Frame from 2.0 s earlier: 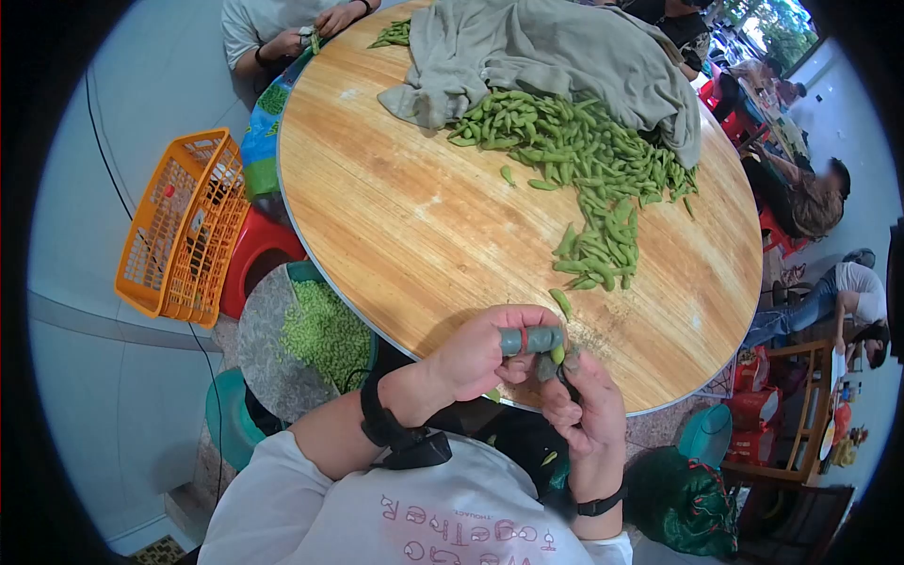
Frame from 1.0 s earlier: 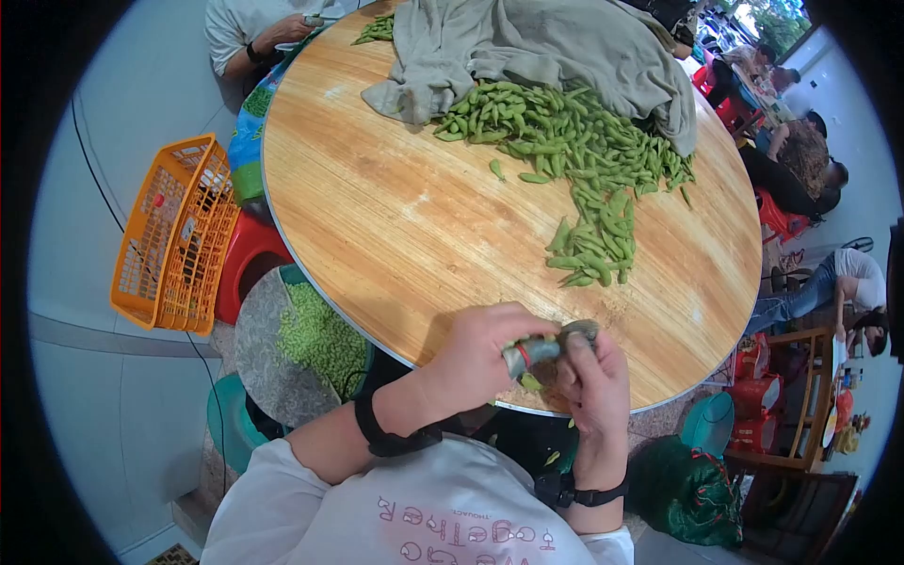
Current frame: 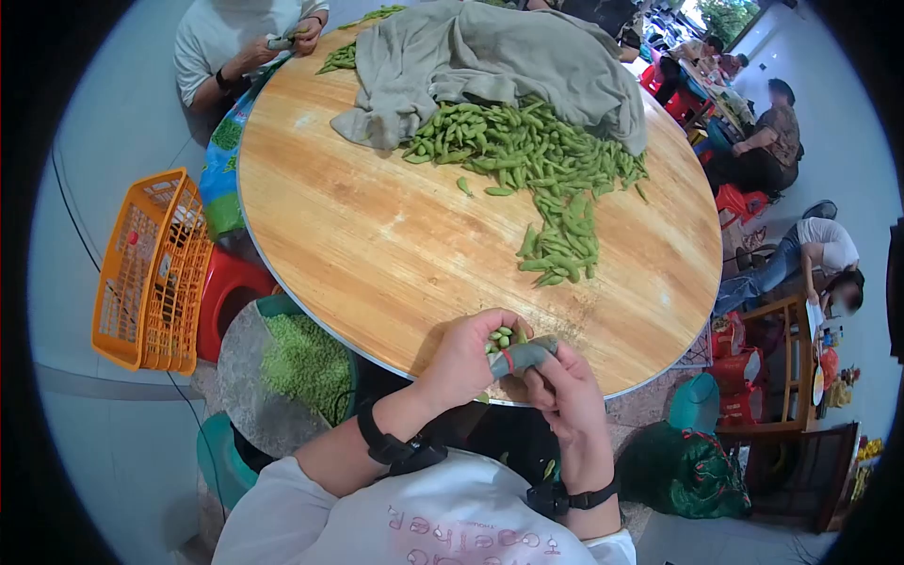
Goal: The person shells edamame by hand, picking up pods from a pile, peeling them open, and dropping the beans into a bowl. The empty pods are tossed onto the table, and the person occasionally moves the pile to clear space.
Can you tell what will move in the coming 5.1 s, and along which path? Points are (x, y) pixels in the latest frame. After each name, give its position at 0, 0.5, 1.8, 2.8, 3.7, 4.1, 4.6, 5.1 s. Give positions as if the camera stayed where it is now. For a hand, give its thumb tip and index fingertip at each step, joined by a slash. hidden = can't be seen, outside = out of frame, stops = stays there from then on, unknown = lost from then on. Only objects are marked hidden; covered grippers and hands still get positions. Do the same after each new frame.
small dark shelling blade: (545, 353) (560, 299) (547, 336) (530, 340) (543, 372) (552, 349) (577, 291) (555, 354)
green edamame pod: hidden (544, 288) (525, 347) hidden hidden hidden hidden hidden
green edamame pod: hidden hidden (515, 283) (500, 355) (515, 371) hidden hidden hidden
green edamame pod: hidden hidden hidden hidden hidden hidden (569, 282) (537, 311)
left hand: (524, 355)/(529, 341) (518, 342)/(534, 318) (512, 342)/(521, 326) (496, 328)/(505, 324) (527, 349)/(524, 349) (535, 351)/(533, 342) (523, 361)/(547, 347) (530, 317)/(529, 313)
right hand: (539, 354)/(530, 358) (553, 303)/(564, 301) (536, 351)/(532, 356) (525, 345)/(519, 372) (536, 360)/(526, 374) (544, 352)/(536, 367) (569, 290)/(582, 295) (557, 338)/(549, 366)

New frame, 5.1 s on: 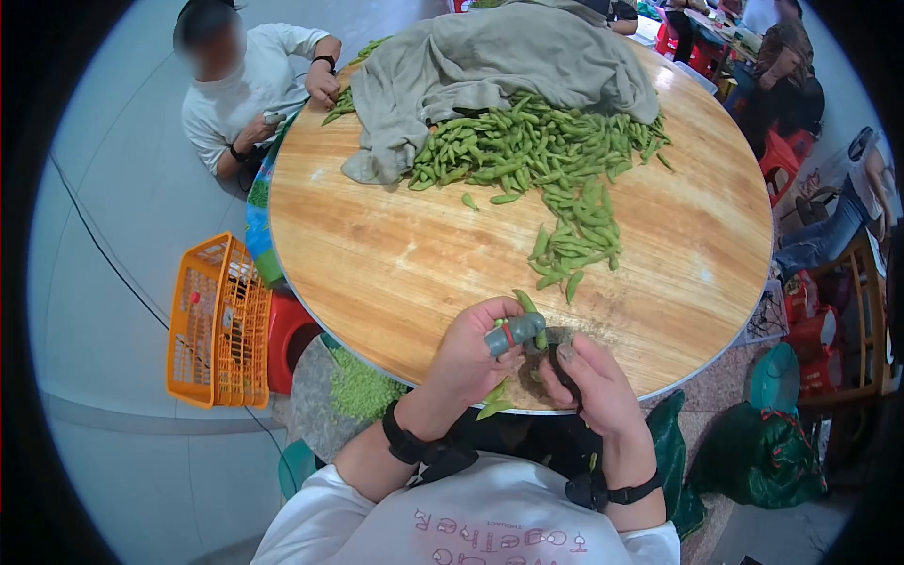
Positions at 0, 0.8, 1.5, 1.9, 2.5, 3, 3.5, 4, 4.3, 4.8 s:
small dark shelling blade: (559, 362) (574, 344) (577, 309) (578, 317) (589, 319) (575, 315) (573, 316) (585, 318) (566, 336) (580, 365)
green edamame pod: (534, 319) (541, 309) (541, 293) (556, 310) (559, 328) (550, 350) (532, 347) (538, 352) (522, 373) (556, 426)
handful of shelled beans: (513, 349) (517, 327) (519, 318) (533, 333) hidden hidden hidden hidden hidden (305, 371)
left hand: (524, 327)/(527, 322) (550, 333)/(549, 325) (551, 318)/(558, 289) (558, 338)/(562, 294) (553, 330)/(558, 285) (544, 334)/(561, 292) (538, 334)/(533, 310) (532, 341)/(542, 334) (515, 339)/(531, 332) (301, 352)/(309, 341)
right hand: (560, 345)/(554, 375) (567, 342)/(562, 355) (566, 319)/(561, 326) (563, 322)/(577, 320) (573, 319)/(572, 323) (560, 311)/(560, 317) (553, 308)/(552, 313) (557, 313)/(559, 311) (536, 334)/(541, 329) (559, 385)/(565, 372)

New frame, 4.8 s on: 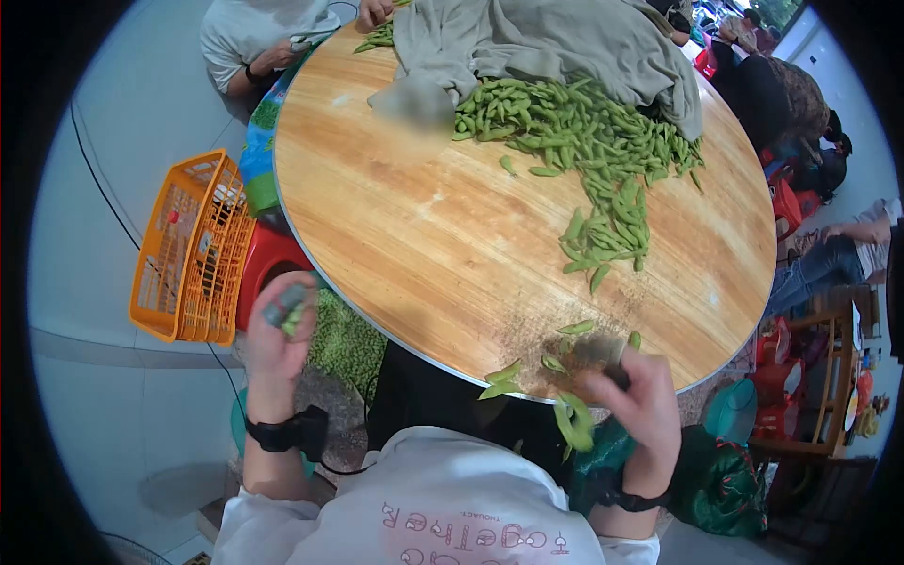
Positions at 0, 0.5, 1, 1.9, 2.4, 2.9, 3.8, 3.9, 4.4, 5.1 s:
small dark shelling blade: (607, 362) (554, 369) (588, 377) (586, 347) (601, 312) (615, 349) (596, 359) (594, 342) (584, 279) (593, 349)
green edamame pod: hidden (515, 377) (577, 358) (559, 340) (546, 367) (563, 388) hidden hidden hidden hidden
green edamame pod: (599, 277) (599, 277) (599, 277) (599, 277) (584, 302) (598, 346) (557, 338) (558, 335) (559, 364) hidden
left hand: (291, 295)/(303, 284) (295, 303)/(296, 279) (569, 343)/(573, 332) (553, 354)/(569, 340) (519, 374)/(560, 364) (582, 358)/(590, 338) (583, 354)/(576, 339) (575, 353)/(577, 332) (543, 321)/(556, 301) (553, 374)/(564, 360)
right hand: (586, 378)/(589, 366) (528, 382)/(527, 371) (592, 363)/(574, 378) (580, 346)/(566, 354) (595, 317)/(606, 315) (615, 348)/(604, 347) (579, 352)/(570, 362) (584, 346)/(576, 359) (584, 295)/(590, 287) (584, 348)/(577, 358)

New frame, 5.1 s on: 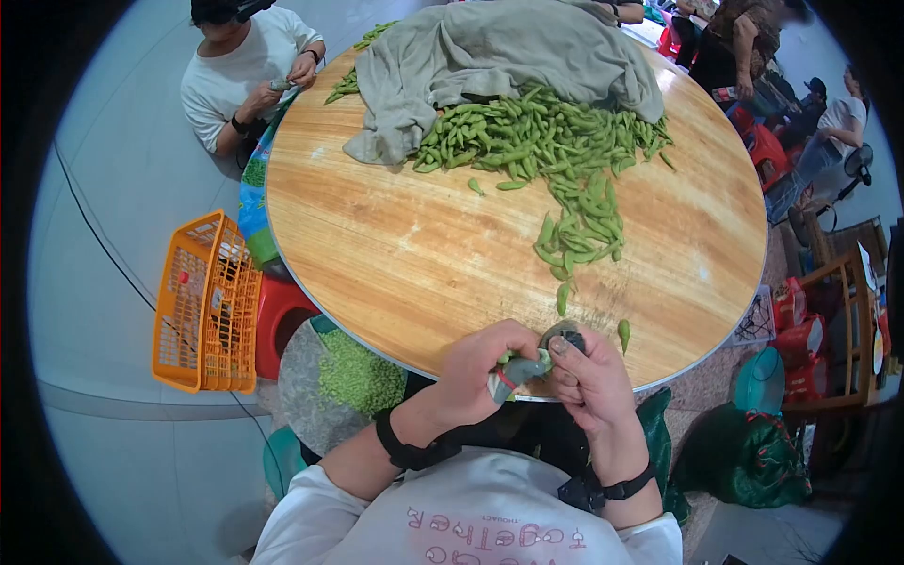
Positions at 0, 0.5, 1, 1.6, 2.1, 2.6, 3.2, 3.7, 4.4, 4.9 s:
small dark shelling blade: (566, 340) (582, 298) (570, 335) (555, 357) (551, 368) (565, 344) (568, 333) (566, 320) (563, 363) (546, 357)
green edamame pod: (562, 298) (563, 294) (559, 323) (531, 317) hidden hidden hidden hidden hidden hidden
left hand: (534, 370)/(540, 355) (501, 325)/(518, 309) (541, 327)/(556, 315) (531, 337)/(524, 333) (531, 331)/(534, 333) (544, 347)/(541, 336) (535, 344)/(535, 320) (517, 338)/(526, 313) (511, 383)/(523, 366) (523, 316)/(518, 309)
right hand: (556, 341)/(553, 352) (562, 311)/(582, 314) (565, 332)/(556, 340) (550, 352)/(540, 361) (554, 350)/(534, 361) (549, 350)/(542, 351) (548, 335)/(548, 337) (562, 328)/(562, 328) (548, 382)/(552, 387) (550, 338)/(534, 357)

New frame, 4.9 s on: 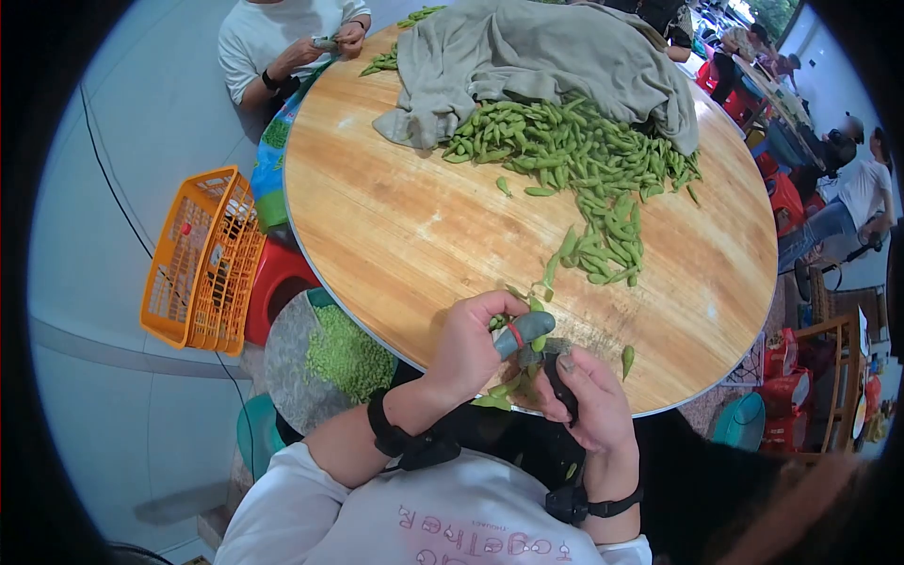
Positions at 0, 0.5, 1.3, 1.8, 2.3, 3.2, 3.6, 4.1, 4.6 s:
small dark shelling blade: (557, 373) (550, 372) (581, 356) (580, 359) (628, 365) (596, 343) (586, 341) (581, 345) (663, 341)
left hand: (539, 328)/(534, 320) (532, 336)/(535, 339) (555, 353)/(551, 343) (551, 357)/(547, 352) (533, 347)/(526, 351) (547, 343)/(558, 342) (535, 342)/(553, 319) (532, 385)/(557, 366) (502, 318)/(511, 317)
right hand: (564, 355)/(543, 371) (553, 356)/(538, 362) (563, 357)/(570, 356) (569, 359)/(571, 373) (623, 347)/(616, 352) (575, 333)/(576, 334) (580, 342)/(578, 346) (573, 353)/(574, 355) (648, 333)/(651, 335)

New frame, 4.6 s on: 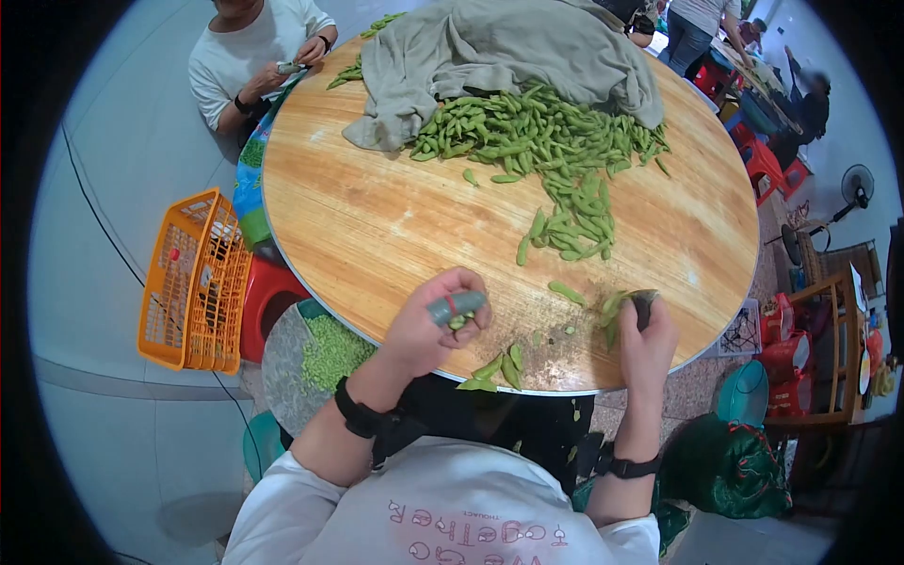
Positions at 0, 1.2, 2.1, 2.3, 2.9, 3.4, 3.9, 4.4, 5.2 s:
small dark shelling blade: (641, 308) (581, 335) (554, 334) (577, 308) (559, 355) (556, 321) (548, 354) (545, 359) (557, 334)
green edamame pod: hidden hidden hidden hidden hidden hidden (526, 314) (527, 339) (534, 327)
left hand: (474, 298)/(483, 297) (541, 326)/(547, 314) (527, 331)/(532, 322) (524, 336)/(530, 325) (517, 371)/(526, 351) (519, 321)/(534, 303) (518, 321)/(523, 308) (523, 341)/(527, 336) (512, 323)/(529, 318)
right hand: (625, 302)/(628, 304) (557, 335)/(564, 328) (537, 338)/(539, 349) (565, 320)/(570, 311) (539, 375)/(552, 381) (544, 322)/(537, 345) (549, 340)/(540, 368) (547, 347)/(540, 366) (551, 338)/(551, 357)

